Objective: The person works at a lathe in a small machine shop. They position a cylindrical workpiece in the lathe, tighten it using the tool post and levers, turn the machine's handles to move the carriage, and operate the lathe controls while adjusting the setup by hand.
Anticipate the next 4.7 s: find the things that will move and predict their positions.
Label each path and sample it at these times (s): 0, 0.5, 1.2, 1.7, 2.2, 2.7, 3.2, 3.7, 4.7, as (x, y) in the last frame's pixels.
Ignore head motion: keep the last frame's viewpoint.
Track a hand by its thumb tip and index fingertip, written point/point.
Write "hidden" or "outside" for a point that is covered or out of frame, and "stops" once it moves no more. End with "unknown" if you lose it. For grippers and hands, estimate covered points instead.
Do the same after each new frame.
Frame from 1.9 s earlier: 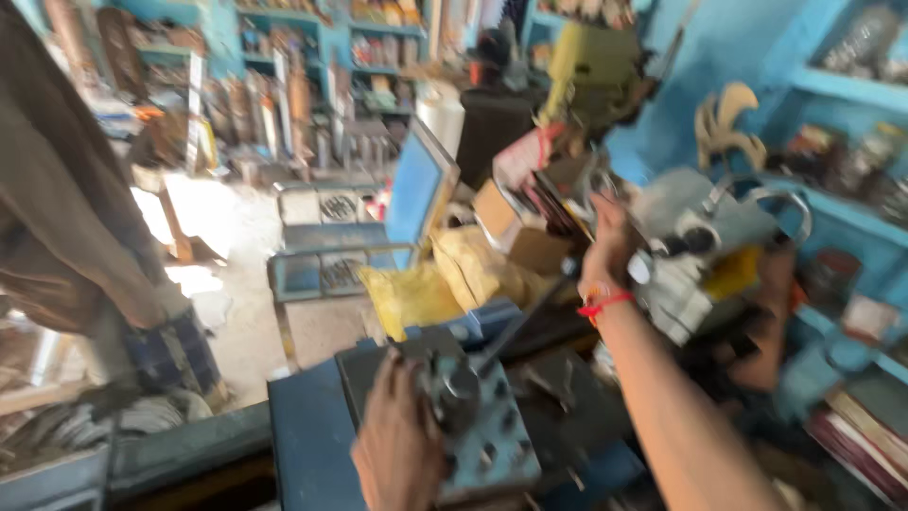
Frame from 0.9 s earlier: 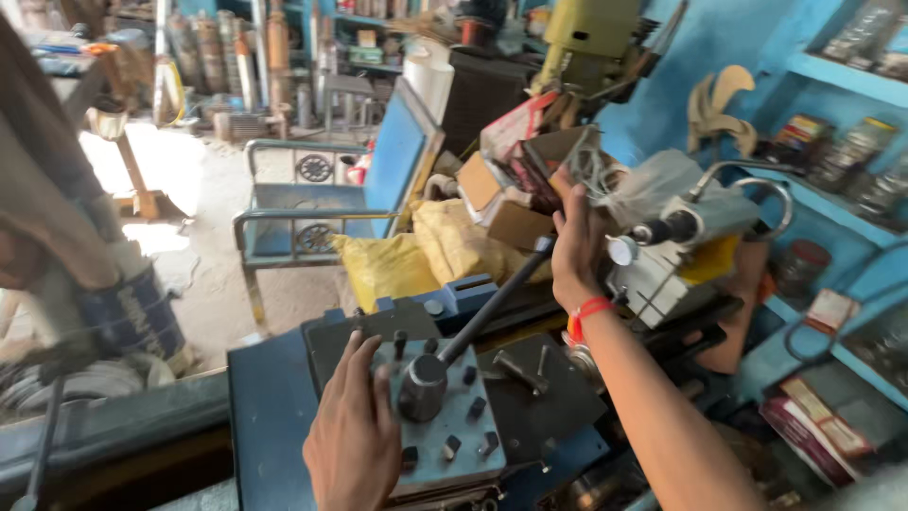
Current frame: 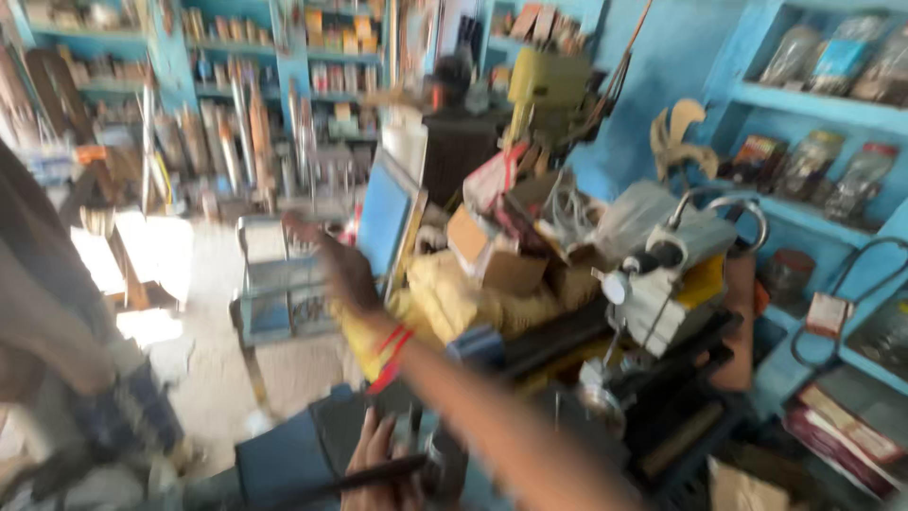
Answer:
tool post locking lever with ball knob: (362, 477) (495, 499) (450, 353) stops
square steel tool post with bolts: (440, 476) (440, 476) (440, 476) (440, 476) (442, 470) (445, 457) (448, 460) (452, 456) (447, 450)
left hand: (397, 451)/(385, 417) (411, 450)/(401, 423) (386, 405)/(357, 383) (445, 469)/(383, 438) (409, 457)/(383, 426) (402, 441)/(389, 404) (417, 412)/(412, 383) (441, 489)/(382, 446) (374, 490)/(363, 411)
right hand: (321, 213)/(308, 193) outside/(438, 423) (534, 424)/(538, 388) (480, 433)/(482, 371) (461, 396)/(460, 382) (462, 406)/(491, 385) (477, 463)/(537, 450) (475, 352)/(469, 347) (530, 431)/(536, 453)

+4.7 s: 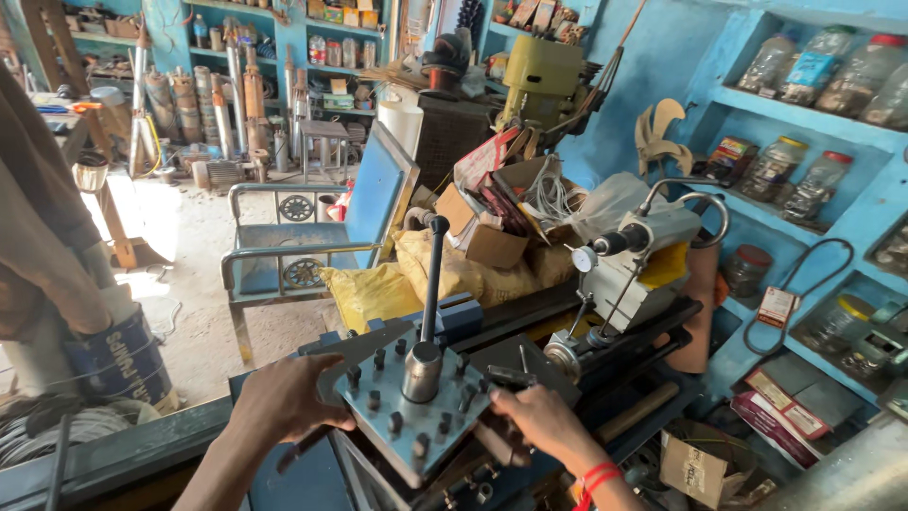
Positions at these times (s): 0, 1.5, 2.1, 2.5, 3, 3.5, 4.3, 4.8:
left hand: (348, 432)/(341, 364) (439, 446)/(349, 396) (412, 437)/(371, 361) (395, 429)/(379, 349) (408, 423)/(372, 358) (426, 428)/(359, 369) (439, 429)/(348, 401) (436, 446)/(356, 392)
right hand: (497, 390)/(502, 413) (502, 354)/(501, 347) (495, 399)/(502, 402) (477, 414)/(495, 413) (471, 395)/(478, 406) (467, 377)/(464, 379) (456, 371)/(443, 367) (457, 368)/(450, 368)

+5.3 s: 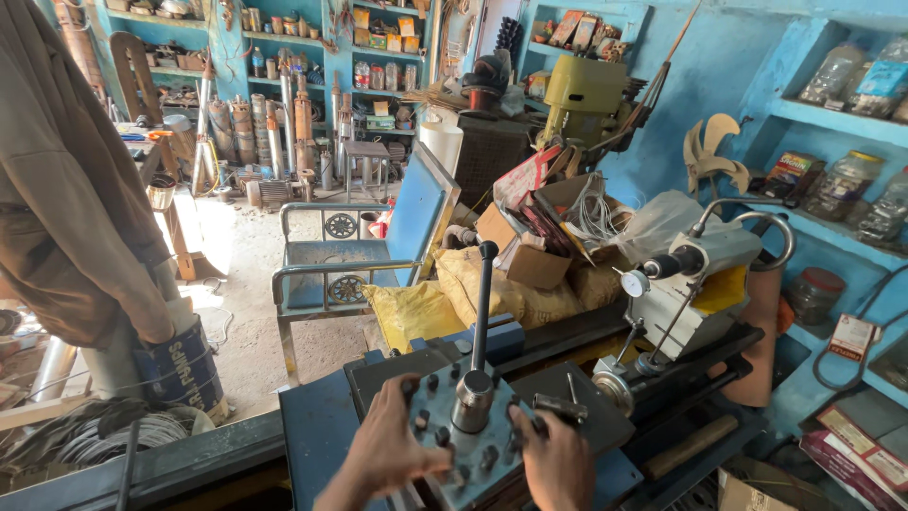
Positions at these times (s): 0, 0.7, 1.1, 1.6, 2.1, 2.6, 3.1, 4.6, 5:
long dark lathe cutting tool: hidden hidden (385, 489) (385, 489) (390, 487) (387, 487) (392, 442) (390, 404) (380, 399)
left hand: (448, 467)/(413, 386) (438, 450)/(392, 378) (433, 437)/(413, 379) (383, 468)/(330, 418) (373, 457)/(393, 437) (364, 438)/(384, 421) (388, 402)/(386, 410) (446, 417)/(399, 398) (462, 416)/(394, 411)
right hand: (515, 409)/(526, 426) (511, 429)/(521, 409) (513, 446)/(540, 421) (520, 434)/(540, 412) (531, 403)/(545, 375) (523, 383)/(517, 372) (535, 405)/(547, 402) (524, 391)/(546, 380) (493, 372)/(492, 374)

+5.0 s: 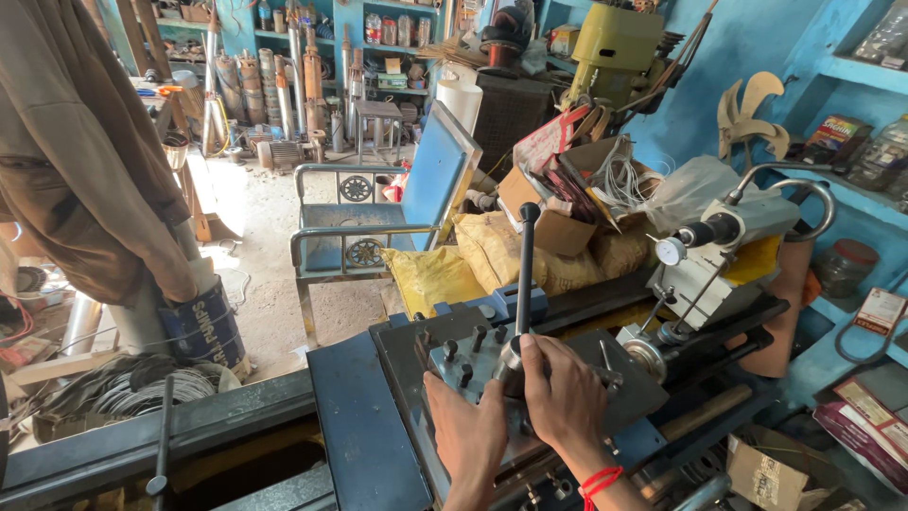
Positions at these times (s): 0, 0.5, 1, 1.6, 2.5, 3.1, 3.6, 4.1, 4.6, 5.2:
square steel tool post with bolts: (499, 399) (504, 394) (507, 392) (505, 396) (490, 419) stops
T-handle socket wrench: (607, 375) (607, 375) (607, 375) (607, 372) (356, 328) (407, 331) (341, 305) (394, 338) (410, 340) (426, 343)
long dark lathe cutting tool: (426, 362) (428, 361) (438, 362) (428, 361) (400, 373) (395, 347) (394, 340) (388, 330) hidden hidden
left hand: (494, 382)/(424, 375) (487, 378)/(418, 370) (471, 372)/(414, 351) (474, 371)/(408, 349) (483, 398)/(455, 355) (486, 376)/(486, 338) (487, 374)/(482, 345) (472, 376)/(477, 357) (497, 309)/(491, 292) (474, 358)/(467, 338)
right hand: (530, 339)/(527, 341) (529, 338)/(524, 354) (589, 323)/(587, 318) (585, 372)/(581, 348) (470, 335)/(495, 321) (482, 320)/(513, 326) (457, 373)/(465, 347) (445, 385)/(465, 369) (430, 348)/(445, 352) (432, 348)/(445, 345)

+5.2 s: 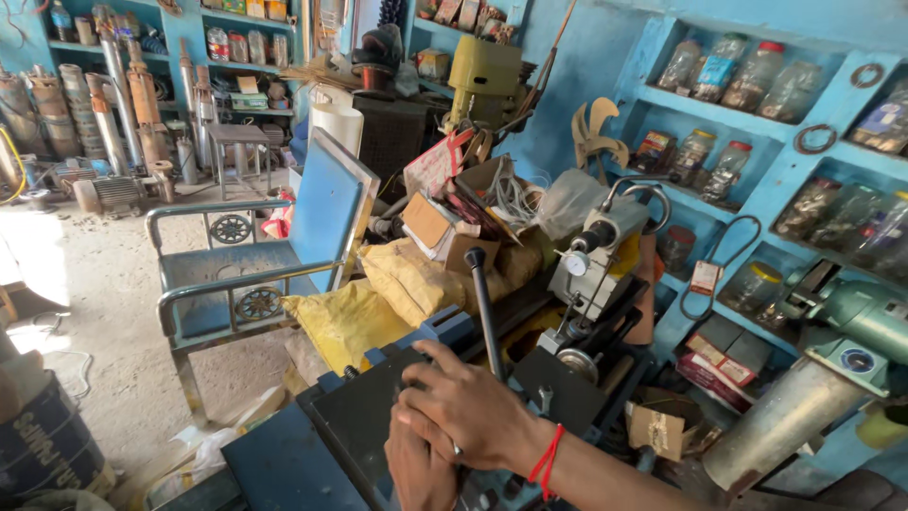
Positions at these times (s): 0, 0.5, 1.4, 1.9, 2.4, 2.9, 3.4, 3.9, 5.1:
square steel tool post with bolts: (490, 483) (490, 483) (486, 446) (482, 454) (487, 454) (487, 457) (491, 449) (493, 449) (487, 454)
T-handle socket wrench: (447, 433) (435, 416) (558, 365) (557, 381) (554, 385) (554, 385) hidden hidden (585, 353)
long dark lathe cutting tool: hidden (383, 427) (380, 427) (368, 432) (372, 428) (399, 444) (429, 455) (434, 455) (413, 461)
left hand: (436, 408)/(422, 388) (426, 434)/(410, 409) (354, 405)/(374, 409) (338, 426)/(376, 412) (338, 429)/(374, 414) (353, 423)/(386, 409) (468, 491)/(410, 459) (486, 505)/(412, 446) outside/(377, 449)
right hand: (405, 416)/(413, 407) (435, 415)/(423, 384) (555, 335)/(553, 333) (553, 391)/(553, 364) (554, 399)/(534, 382) (529, 405)/(518, 390) (546, 389)/(541, 376) (548, 383)/(536, 374) (585, 349)/(574, 348)

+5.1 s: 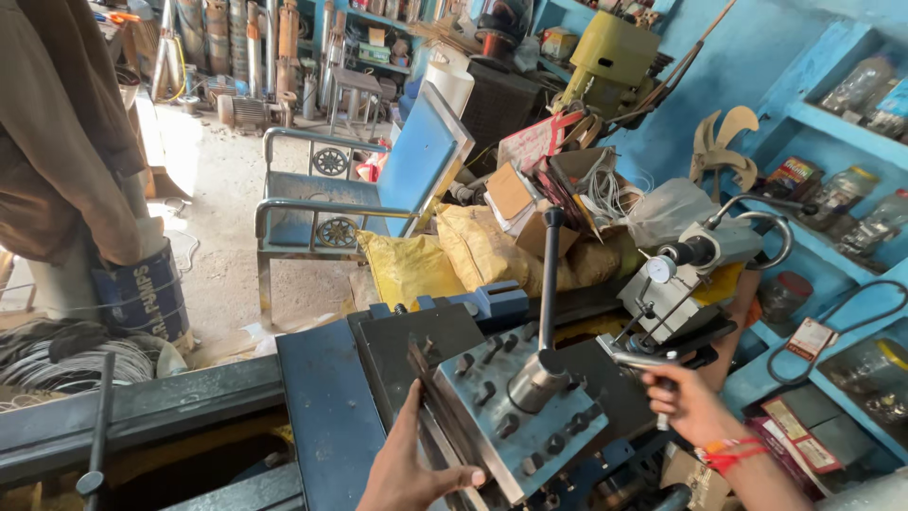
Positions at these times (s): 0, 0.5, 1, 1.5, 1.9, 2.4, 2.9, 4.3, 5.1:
T-handle socket wrench: (645, 365) (577, 389) (569, 397) (533, 400) (539, 394) (545, 404) (535, 408) (529, 410) (528, 450)
long dark lathe cutting tool: (440, 405) (462, 405) (467, 404) (466, 403) (465, 402) (462, 410) (459, 410) (435, 390) (427, 371)
left hand: (482, 477)/(410, 384) (508, 475)/(432, 380) (516, 475)/(441, 385) (512, 471)/(451, 371) (510, 476)/(448, 376) (508, 482)/(443, 379) (508, 486)/(441, 385) (488, 385)/(415, 389) (477, 374)/(419, 378)
right hand: (648, 361)/(634, 357) (581, 370)/(596, 399) (565, 371)/(574, 407) (539, 378)/(553, 417) (544, 397)/(566, 390) (542, 385)/(567, 392) (535, 372)/(550, 383) (523, 370)/(540, 384) (556, 426)/(569, 352)

